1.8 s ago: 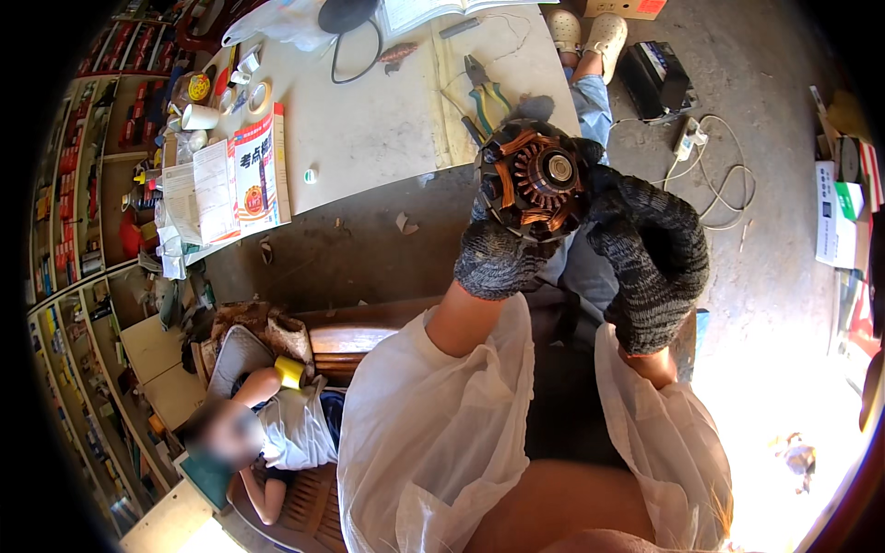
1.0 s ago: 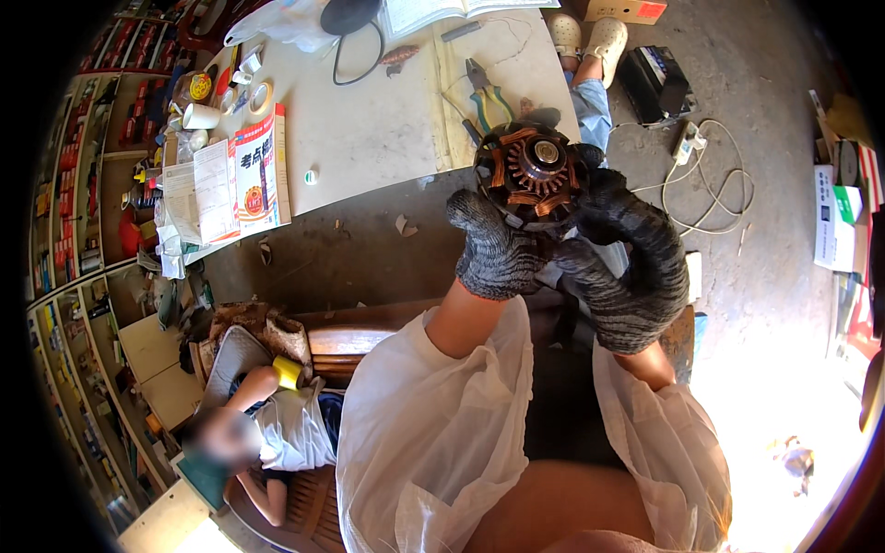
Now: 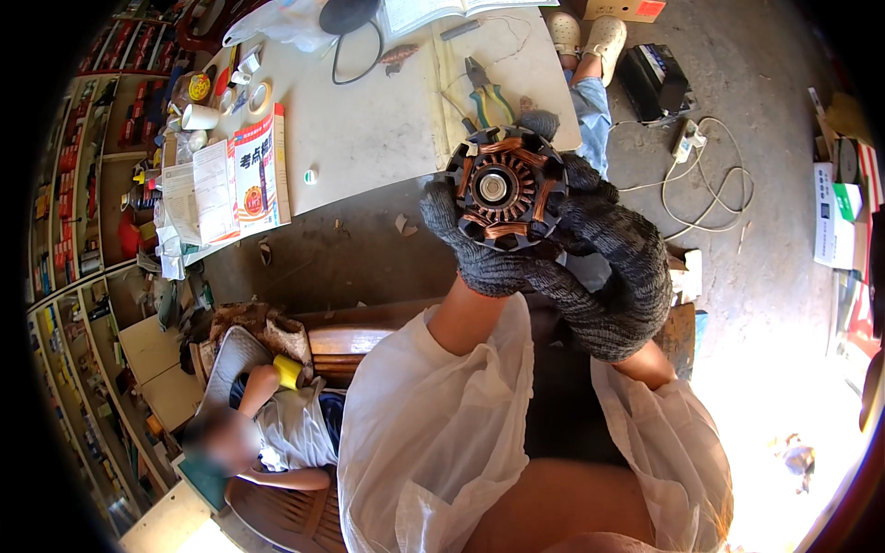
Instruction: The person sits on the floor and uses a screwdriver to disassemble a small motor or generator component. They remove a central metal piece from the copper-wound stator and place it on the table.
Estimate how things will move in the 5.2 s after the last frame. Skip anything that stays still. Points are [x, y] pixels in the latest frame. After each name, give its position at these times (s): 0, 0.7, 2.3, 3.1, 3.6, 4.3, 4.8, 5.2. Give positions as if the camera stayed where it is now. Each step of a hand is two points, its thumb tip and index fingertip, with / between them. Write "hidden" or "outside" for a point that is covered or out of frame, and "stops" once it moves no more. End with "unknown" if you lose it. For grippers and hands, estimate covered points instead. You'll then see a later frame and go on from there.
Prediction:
copper-wound motor armature: [505, 189] [524, 159] [516, 202] [538, 162] [454, 190] [397, 202] [408, 198] [430, 183]
bent-tip screwdriver: [465, 119] [465, 119] [465, 119] [465, 119] [465, 119] hidden hidden [508, 228]
left hand: [429, 191]/[503, 128] [460, 150]/[552, 131] [419, 160]/[536, 124] [493, 156]/[530, 134] [416, 177]/[459, 163] [348, 197]/[385, 161] [353, 192]/[409, 143] [363, 186]/[412, 121]
right hand: [534, 269]/[564, 206] [566, 212]/[601, 160] [554, 236]/[552, 207] [585, 179]/[582, 155] [474, 218]/[467, 192] [474, 137]/[474, 122] [535, 194]/[530, 144] [530, 270]/[519, 231]

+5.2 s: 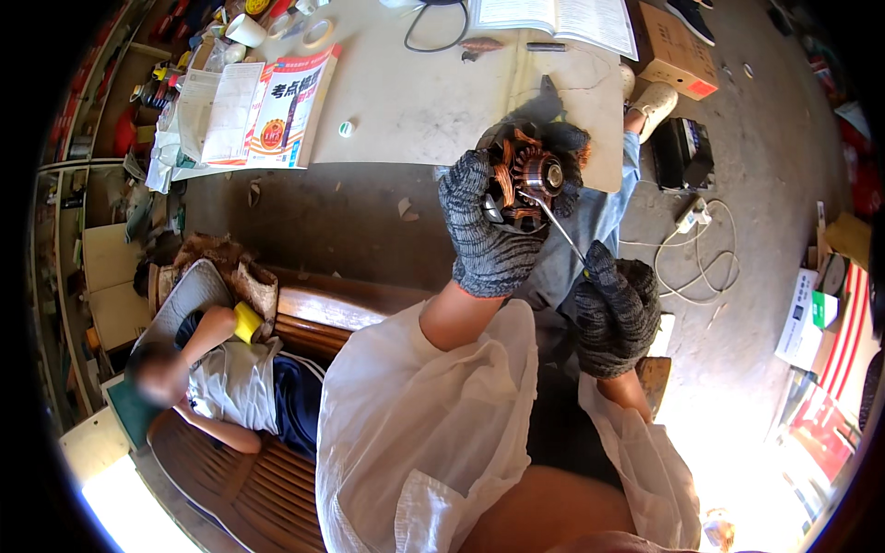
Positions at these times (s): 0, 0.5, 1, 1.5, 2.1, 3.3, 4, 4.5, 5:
copper-wound motor armature: [526, 180] [537, 174] [538, 172] [553, 170] [560, 183] [567, 190] [577, 195] [576, 195] [563, 191]
bent-tip screwdriver: [573, 246] [557, 234] [554, 233] [566, 229] [565, 246] [558, 253] [565, 249] [567, 249] [562, 257]
left hand: [468, 155]/[520, 115] [464, 147]/[545, 118] [471, 146]/[548, 119] [508, 140]/[549, 113] [514, 148]/[570, 125] [542, 152]/[593, 138] [530, 156]/[597, 144] [549, 152]/[601, 145] [535, 154]/[583, 140]
right hand: [577, 290]/[589, 252] [552, 284]/[570, 253] [557, 285]/[567, 251] [566, 276]/[565, 245] [557, 277]/[571, 260] [564, 325]/[556, 277] [566, 286]/[562, 269] [573, 303]/[568, 283] [572, 320]/[557, 286]

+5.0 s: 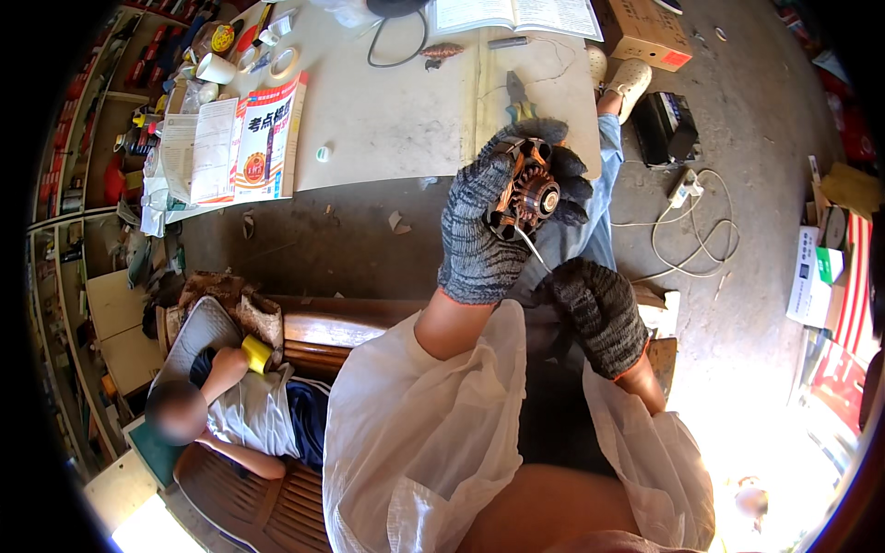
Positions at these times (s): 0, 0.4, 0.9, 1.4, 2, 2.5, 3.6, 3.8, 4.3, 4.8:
copper-wound motor armature: [527, 191] [533, 191] [538, 192] [533, 189] [534, 189] [537, 198] [514, 178] [515, 180] [524, 183] [523, 176]
bent-tip screwdriver: [538, 256] [539, 252] [538, 253] [538, 249] [537, 249] [543, 248] [513, 219] [515, 227] [522, 226] [524, 218]
left hand: [492, 159]/[541, 135] [499, 157]/[554, 134] [494, 154]/[551, 128] [492, 150]/[552, 134] [489, 154]/[551, 137] [491, 159]/[545, 138] [480, 145]/[528, 139] [474, 146]/[516, 134] [499, 152]/[539, 145] [476, 145]/[519, 130]
right hand: [561, 316]/[542, 284] [559, 322]/[544, 279] [556, 305]/[540, 280] [559, 298]/[541, 276] [553, 301]/[540, 277] [553, 277]/[551, 263] [527, 244]/[519, 241] [527, 258]/[519, 249] [528, 257]/[524, 256] [531, 237]/[523, 230]

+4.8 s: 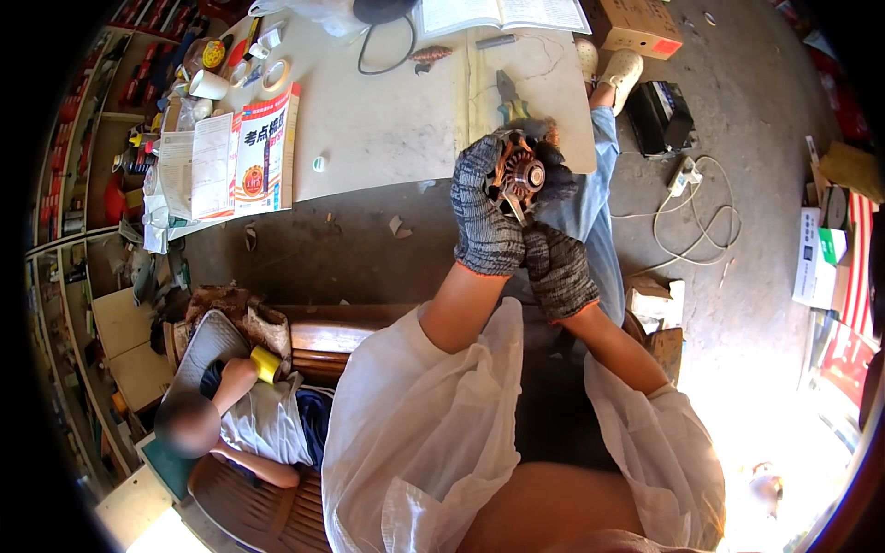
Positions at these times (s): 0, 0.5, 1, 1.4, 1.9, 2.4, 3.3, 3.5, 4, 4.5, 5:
copper-wound motor armature: [516, 176] [520, 174] [525, 178] [527, 180] [525, 177] [509, 158] [495, 145] [491, 146] [501, 150] [498, 143] [490, 144]
bent-tip screwdriver: [520, 217] [525, 214] [525, 220] [526, 220] [529, 216] [518, 190] [501, 182] [506, 185] [518, 194] [523, 195] [517, 201]
left hand: [467, 147]/[510, 130] [483, 141]/[523, 131] [470, 147]/[526, 132] [486, 149]/[524, 135] [490, 148]/[532, 136] [476, 130]/[507, 123] [470, 116]/[493, 111] [460, 119]/[493, 109] [474, 122]/[505, 114] [456, 119]/[499, 103] [448, 124]/[487, 94]
right hand: [527, 236]/[519, 228] [537, 248]/[528, 244] [534, 252]/[526, 247] [534, 253]/[524, 246] [535, 241]/[531, 231] [525, 216]/[529, 211] [517, 209]/[507, 219] [524, 226]/[517, 220] [541, 223]/[523, 226] [526, 232]/[521, 206] [527, 262]/[517, 229]

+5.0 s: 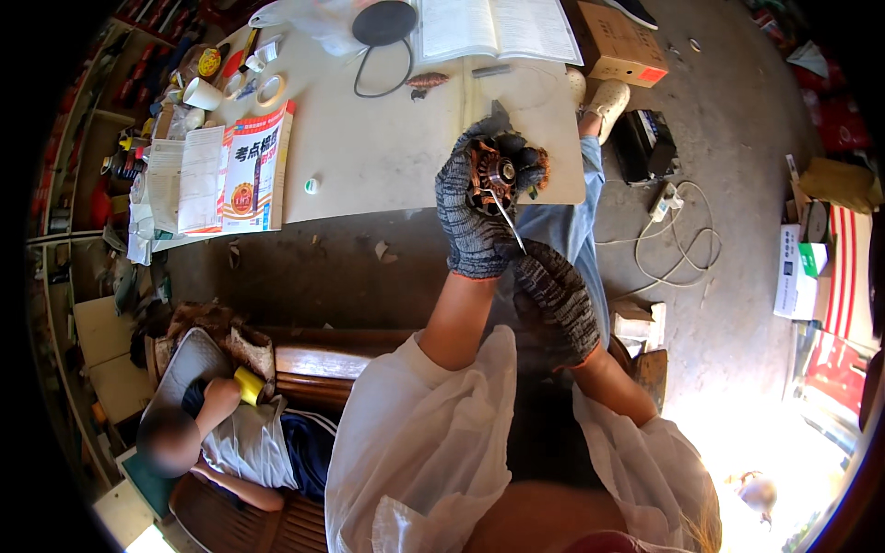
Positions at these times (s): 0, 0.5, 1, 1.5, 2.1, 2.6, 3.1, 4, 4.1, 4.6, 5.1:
copper-wound motor armature: [491, 176] [496, 170] [517, 171] [495, 163] [452, 161] [419, 165] [452, 174] [471, 202] [483, 205] [494, 220] [494, 222]
bent-tip screwdriver: [514, 232] [522, 224] [536, 207] [513, 204] [476, 206] [452, 215] [483, 225] [521, 246] [532, 245] [564, 243] [550, 242]
left hand: [452, 155]/[489, 126] [452, 152]/[489, 126] [480, 148]/[510, 133] [457, 155]/[478, 137] [419, 152]/[427, 124] [386, 161]/[391, 119] [385, 174]/[430, 122] [417, 181]/[478, 139] [420, 185]/[481, 148] [463, 187]/[497, 166] [467, 188]/[499, 170]
right hand: [522, 292]/[514, 260] [521, 264]/[522, 235] [547, 243]/[545, 208] [545, 245]/[534, 203] [519, 261]/[508, 202] [487, 284]/[483, 226] [534, 276]/[514, 226] [561, 295]/[541, 258] [567, 293]/[546, 260] [607, 278]/[586, 254] [587, 267]/[571, 243]

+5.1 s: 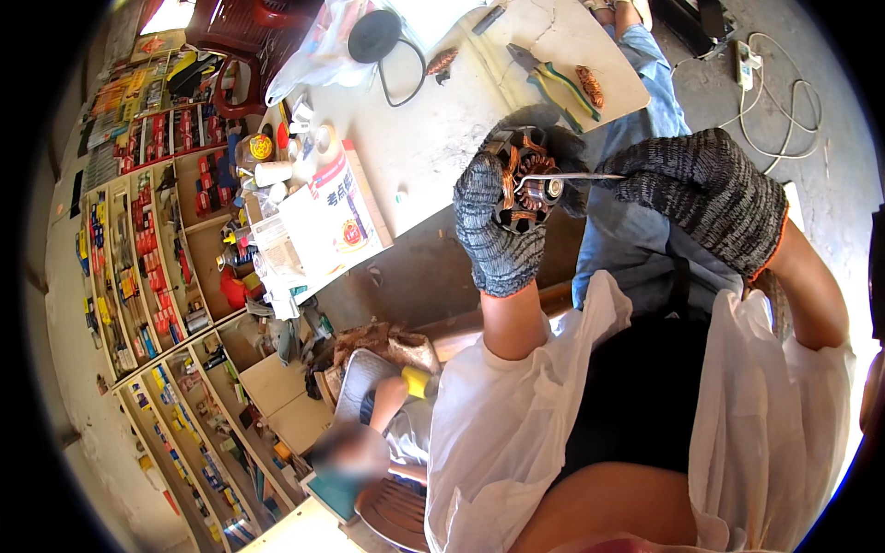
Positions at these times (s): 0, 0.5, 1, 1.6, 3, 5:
copper-wound motor armature: [527, 180] [531, 180] [556, 193] [549, 185] [560, 195] [552, 135]
bent-tip screwdriver: [592, 176] [595, 173] [603, 173] [603, 162] [612, 162] [596, 118]
left hand: [479, 163]/[510, 127] [485, 164]/[521, 131] [506, 162]/[549, 147] [499, 145]/[551, 137] [519, 157]/[564, 155] [508, 97]/[556, 97]
right hand: [645, 188]/[615, 167] [646, 182]/[619, 168] [650, 172]/[630, 165] [655, 167]/[628, 150] [656, 166]/[636, 150] [651, 117]/[645, 100]

